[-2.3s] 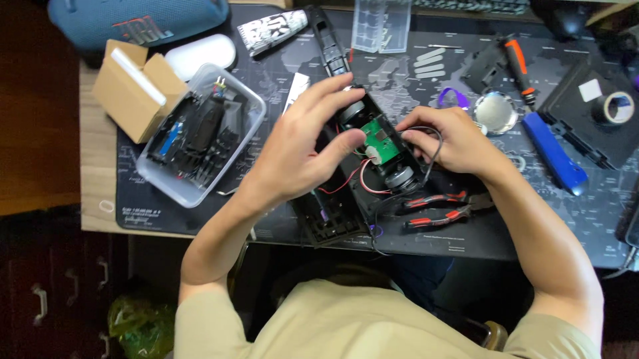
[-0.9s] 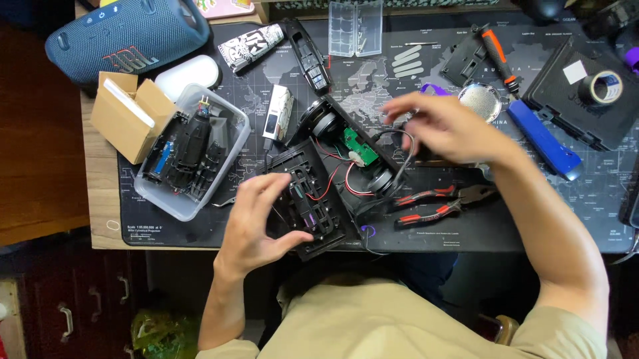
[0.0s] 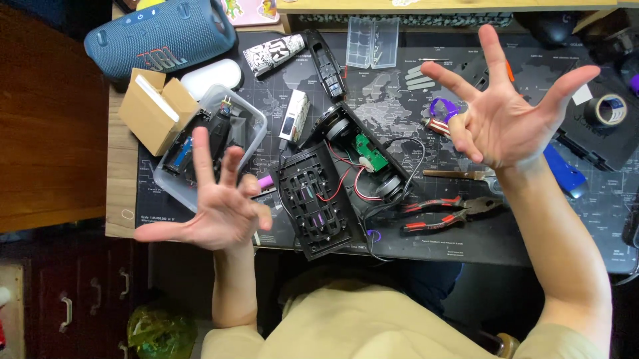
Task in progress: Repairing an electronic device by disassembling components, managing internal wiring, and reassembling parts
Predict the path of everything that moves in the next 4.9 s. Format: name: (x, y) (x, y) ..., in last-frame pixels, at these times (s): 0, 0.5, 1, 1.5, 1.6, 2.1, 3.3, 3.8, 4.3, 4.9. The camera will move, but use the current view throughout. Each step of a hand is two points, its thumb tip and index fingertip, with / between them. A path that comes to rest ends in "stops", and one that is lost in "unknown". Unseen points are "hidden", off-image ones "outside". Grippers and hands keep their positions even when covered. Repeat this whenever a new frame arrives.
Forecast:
open black speaker housing with green circuit board: (365, 158) (365, 158) (365, 158) (366, 155) (367, 154) (373, 149) (373, 147) (371, 144) (364, 148) (363, 149)
pink cylindrical battery: (264, 182) (257, 182) (257, 182) (244, 191) (249, 189) (291, 117) (353, 95) (389, 154) (389, 160) (388, 163)
left hand: (135, 238)/(201, 130) (257, 194)/(253, 179) (258, 184)/(252, 177) (249, 200)/(234, 202) (253, 199)/(239, 199) (289, 136)/(303, 121) (360, 119)/(352, 85) (360, 163)/(373, 153) (360, 169)/(377, 158) (353, 178)/(378, 159)
right hand: (593, 78)/(484, 28) (536, 79)/(448, 40) (416, 129)/(392, 105) (389, 144)/(384, 139) (392, 141)/(386, 138) (396, 136)/(389, 130) (397, 137)/(390, 131) (417, 170)/(389, 110) (387, 156)/(382, 135) (391, 172)/(391, 141)

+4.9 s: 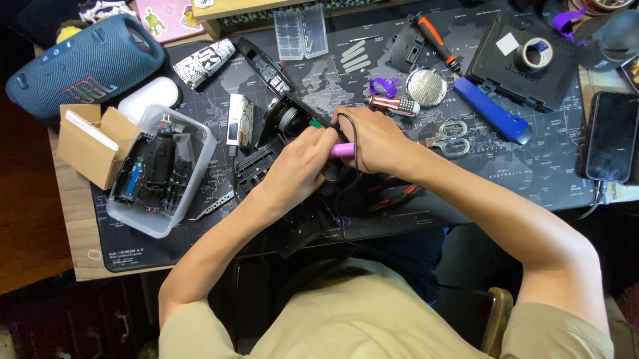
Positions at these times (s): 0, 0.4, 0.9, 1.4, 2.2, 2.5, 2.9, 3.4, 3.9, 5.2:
open black speaker housing with green circuit board: (315, 143) (312, 142) (311, 144) (313, 143) (314, 138) (323, 135) stops
pink cylindrical battery: (341, 151) (334, 149) (338, 149) (339, 149) (337, 144) (325, 135) (338, 128) (338, 125) stops
left hand: (313, 173)/(330, 149) (312, 161)/(322, 150) (310, 161)/(327, 150) (315, 155)/(323, 151) (324, 167)/(331, 144) (328, 156)/(321, 139) (334, 156)/(327, 135) (336, 158)/(327, 131) stops
right hand: (348, 159)/(341, 129) (343, 153)/(338, 126) (349, 156)/(342, 130) (351, 154)/(346, 131) (353, 149)/(349, 132) (345, 140)/(352, 129) (347, 137)/(353, 126) (353, 140)/(355, 129) stops

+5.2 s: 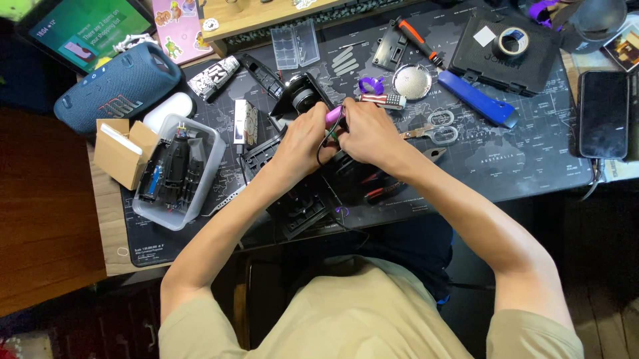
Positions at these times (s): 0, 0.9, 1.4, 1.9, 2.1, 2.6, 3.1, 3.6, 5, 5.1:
pink cylindrical battery: (333, 116) (335, 116) (333, 113) (330, 113) (328, 114) (330, 116) (307, 109) (313, 115) stops
left hand: (334, 150)/(326, 123) (331, 149)/(327, 123) (333, 153)/(325, 122) (330, 152)/(323, 123) (329, 148)/(321, 122) (330, 151)/(322, 121) (331, 141)/(300, 111) (336, 172)/(304, 112) stops
right hand: (348, 133)/(350, 118) (346, 133)/(349, 120) (344, 132)/(350, 120) (344, 132)/(350, 121) (343, 132)/(349, 118) (350, 121)/(340, 106) (343, 122)/(337, 114) (347, 120)/(341, 114) stops

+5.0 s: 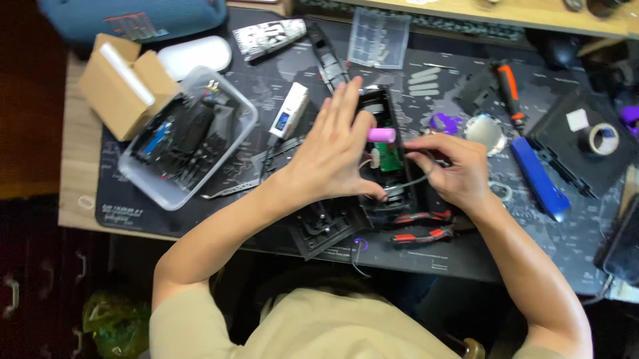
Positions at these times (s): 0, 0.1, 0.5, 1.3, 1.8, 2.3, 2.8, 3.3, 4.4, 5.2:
right hand: (406, 154)/(407, 147) (407, 153)/(407, 149) (406, 153)/(408, 147) (412, 152)/(409, 147) (409, 153)/(409, 148) (417, 154)/(422, 150) (410, 155)/(413, 151) (408, 154)/(410, 149) (409, 160)/(405, 148) (414, 155)/(410, 148)

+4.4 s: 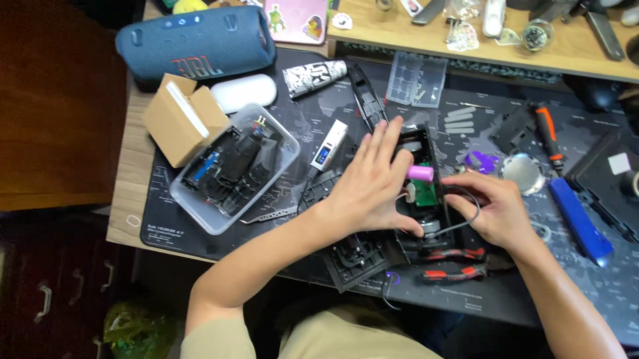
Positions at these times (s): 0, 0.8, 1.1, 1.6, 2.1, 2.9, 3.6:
pink cylindrical battery: (419, 174) (421, 174) (422, 173) (423, 173) (423, 172) (419, 172) (403, 169)
left hand: (421, 237)/(400, 166) (418, 239)/(401, 166) (419, 239)/(399, 167) (419, 238)/(401, 165) (421, 238)/(402, 161) (417, 234)/(403, 164) (411, 226)/(398, 164)
right hand: (447, 195)/(443, 183) (451, 191)/(448, 183) (451, 193)/(451, 186) (452, 200)/(453, 195) (453, 199)/(453, 196) (445, 202)/(446, 195) (461, 204)/(462, 200)

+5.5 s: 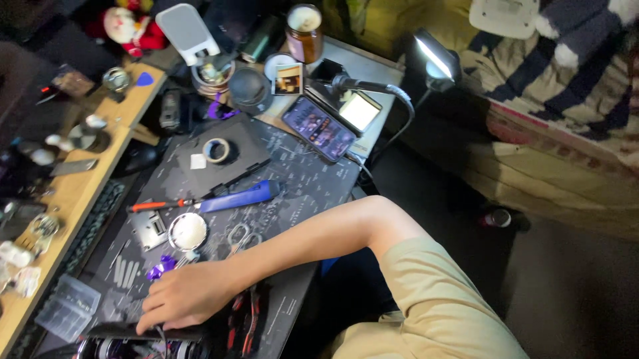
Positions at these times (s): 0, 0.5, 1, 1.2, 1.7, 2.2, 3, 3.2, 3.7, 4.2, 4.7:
pink cylindrical battery: hidden hidden outside outside (113, 355) (122, 342) stops
right hand: (164, 328)/(143, 332) (165, 323)/(153, 326) (170, 316)/(148, 322) (159, 323)/(135, 327) (165, 309)/(132, 320) (157, 312)/(130, 317) (154, 324)/(114, 313) (158, 323)/(126, 306) (163, 320)/(131, 305) (161, 318)/(130, 308) (156, 312)/(152, 310)

